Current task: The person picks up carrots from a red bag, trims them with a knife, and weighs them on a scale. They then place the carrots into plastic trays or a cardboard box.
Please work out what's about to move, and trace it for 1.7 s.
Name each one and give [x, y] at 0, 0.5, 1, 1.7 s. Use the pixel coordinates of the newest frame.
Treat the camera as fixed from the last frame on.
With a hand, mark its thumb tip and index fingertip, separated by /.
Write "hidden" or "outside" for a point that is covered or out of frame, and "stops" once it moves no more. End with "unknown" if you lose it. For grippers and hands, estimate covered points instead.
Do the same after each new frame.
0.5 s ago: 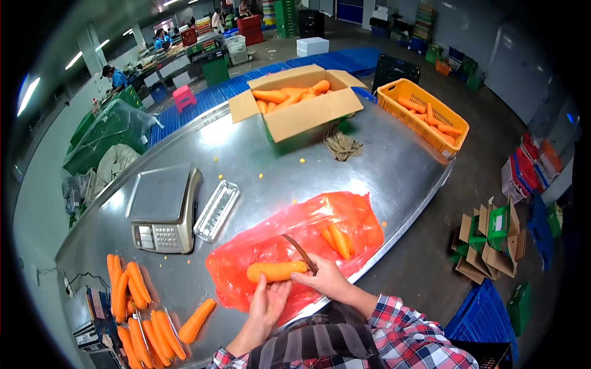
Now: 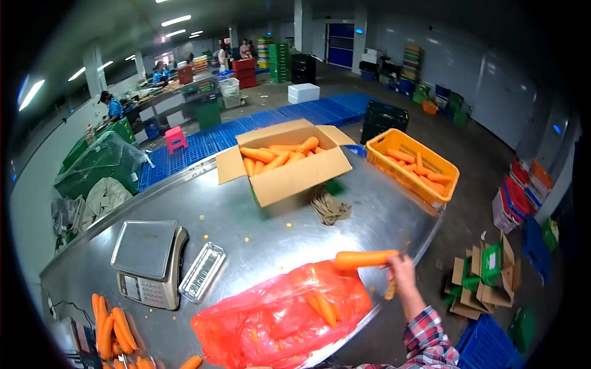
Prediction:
orange carrot: [366, 259] [428, 144] hidden hidden
knife with wooden handle: [398, 266] [411, 192] [395, 232] [369, 284]
left hand: outside [285, 354]/[287, 345] [313, 354]/[315, 348] [321, 314]/[331, 303]
right hand: [391, 254]/[388, 257] [400, 181]/[399, 182] [349, 297]/[350, 285] [365, 295]/[367, 293]

